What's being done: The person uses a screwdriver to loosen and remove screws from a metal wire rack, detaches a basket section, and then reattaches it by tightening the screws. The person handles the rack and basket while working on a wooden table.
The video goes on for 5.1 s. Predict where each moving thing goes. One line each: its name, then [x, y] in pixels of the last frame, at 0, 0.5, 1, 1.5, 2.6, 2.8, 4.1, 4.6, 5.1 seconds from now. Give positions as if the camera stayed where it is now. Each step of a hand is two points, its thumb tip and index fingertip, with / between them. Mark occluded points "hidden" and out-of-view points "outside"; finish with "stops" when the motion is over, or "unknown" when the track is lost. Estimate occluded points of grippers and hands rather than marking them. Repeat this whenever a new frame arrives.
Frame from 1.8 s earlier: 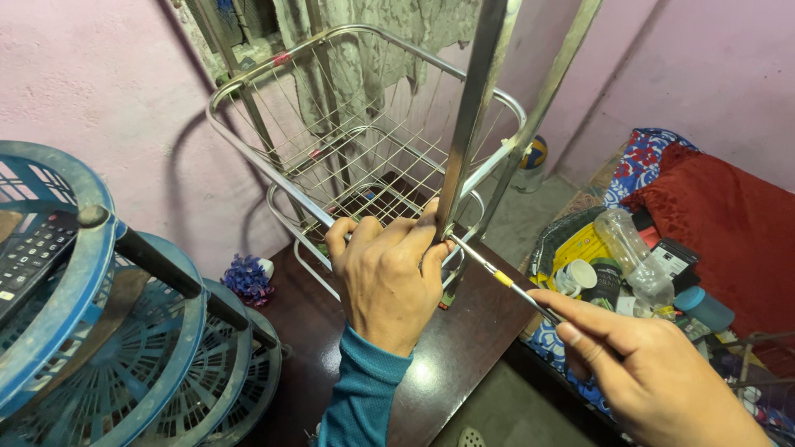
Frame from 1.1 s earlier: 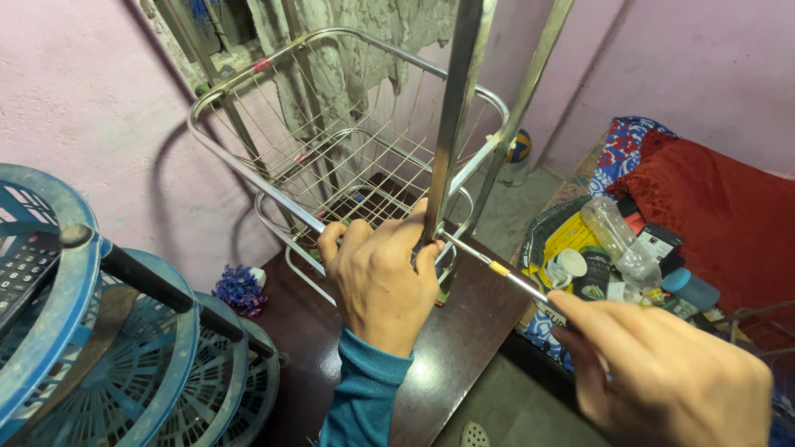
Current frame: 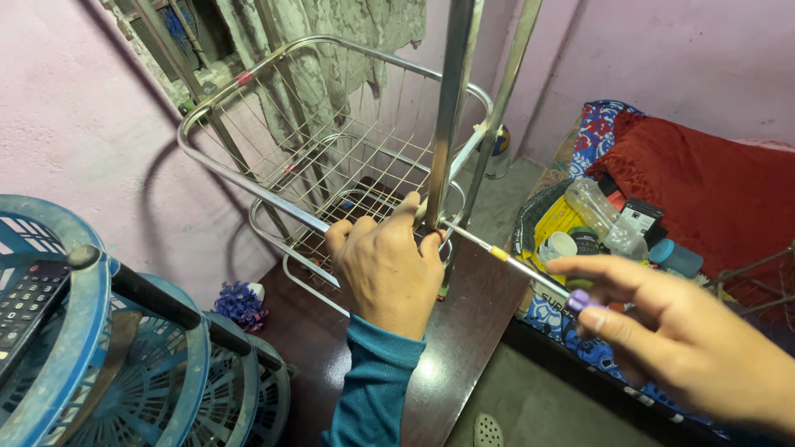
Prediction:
left hand: [440, 231]/[417, 196] [441, 231]/[420, 203] [443, 229]/[430, 188] [441, 225]/[431, 197] [443, 229]/[424, 207] [443, 228]/[423, 208] [448, 229]/[417, 203] [447, 235]/[427, 201] [447, 228]/[432, 221]
right hand: [584, 317]/[562, 278] [578, 305]/[556, 275] [585, 322]/[551, 276] [572, 303]/[551, 291] [579, 297]/[542, 262] [592, 299]/[575, 260] [566, 301]/[540, 275] [581, 304]/[545, 286] [578, 307]/[537, 289]

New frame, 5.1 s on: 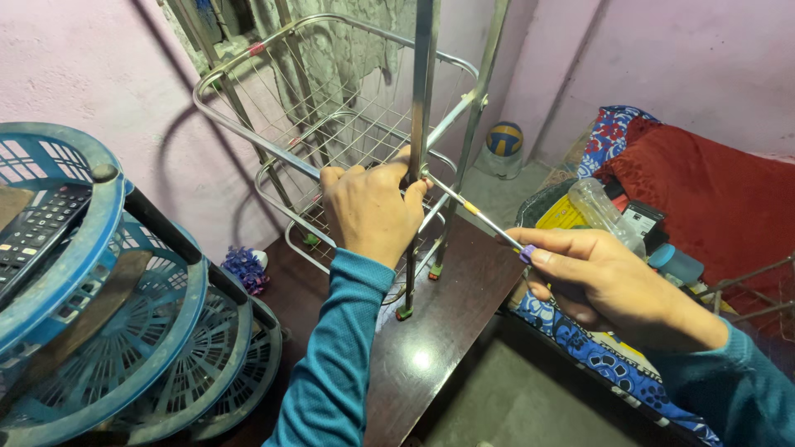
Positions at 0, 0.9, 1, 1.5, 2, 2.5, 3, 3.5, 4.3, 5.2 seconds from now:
purple-handled screwdriver: [507, 237] [509, 236] [510, 231] [501, 241] [536, 244] [520, 237] [521, 234] [515, 238] [518, 236] [521, 234]
right hand: [539, 254]/[507, 242] [543, 245]/[502, 238] [533, 245]/[511, 215] [533, 238]/[495, 244] [567, 253]/[530, 249] [552, 249]/[516, 244] [551, 245]/[516, 241] [538, 263]/[524, 230] [542, 259]/[511, 225] [547, 248]/[508, 229]

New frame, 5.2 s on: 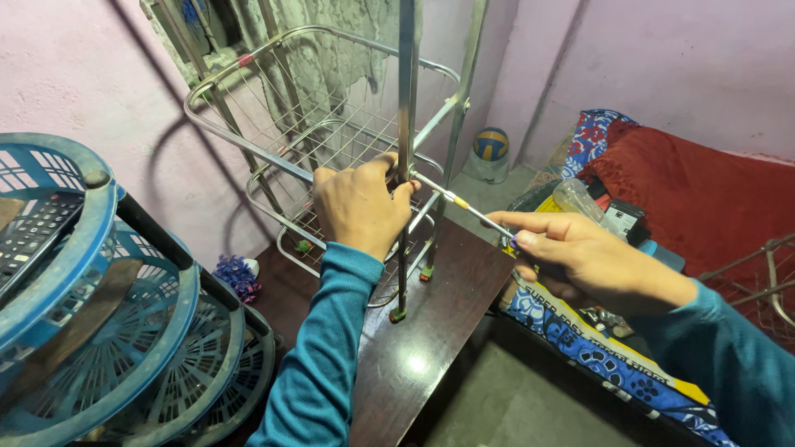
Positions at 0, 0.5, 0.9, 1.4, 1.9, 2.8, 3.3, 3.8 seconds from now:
purple-handled screwdriver: [497, 227] [510, 210] [505, 223] [496, 216] [495, 226] [475, 235] [520, 230] [509, 228]
right hand: [520, 239]/[485, 224] [530, 240]/[500, 203] [532, 237]/[497, 217] [529, 251]/[498, 215] [521, 232]/[491, 236] [497, 240]/[463, 229] [540, 244]/[516, 233] [527, 238]/[502, 232]

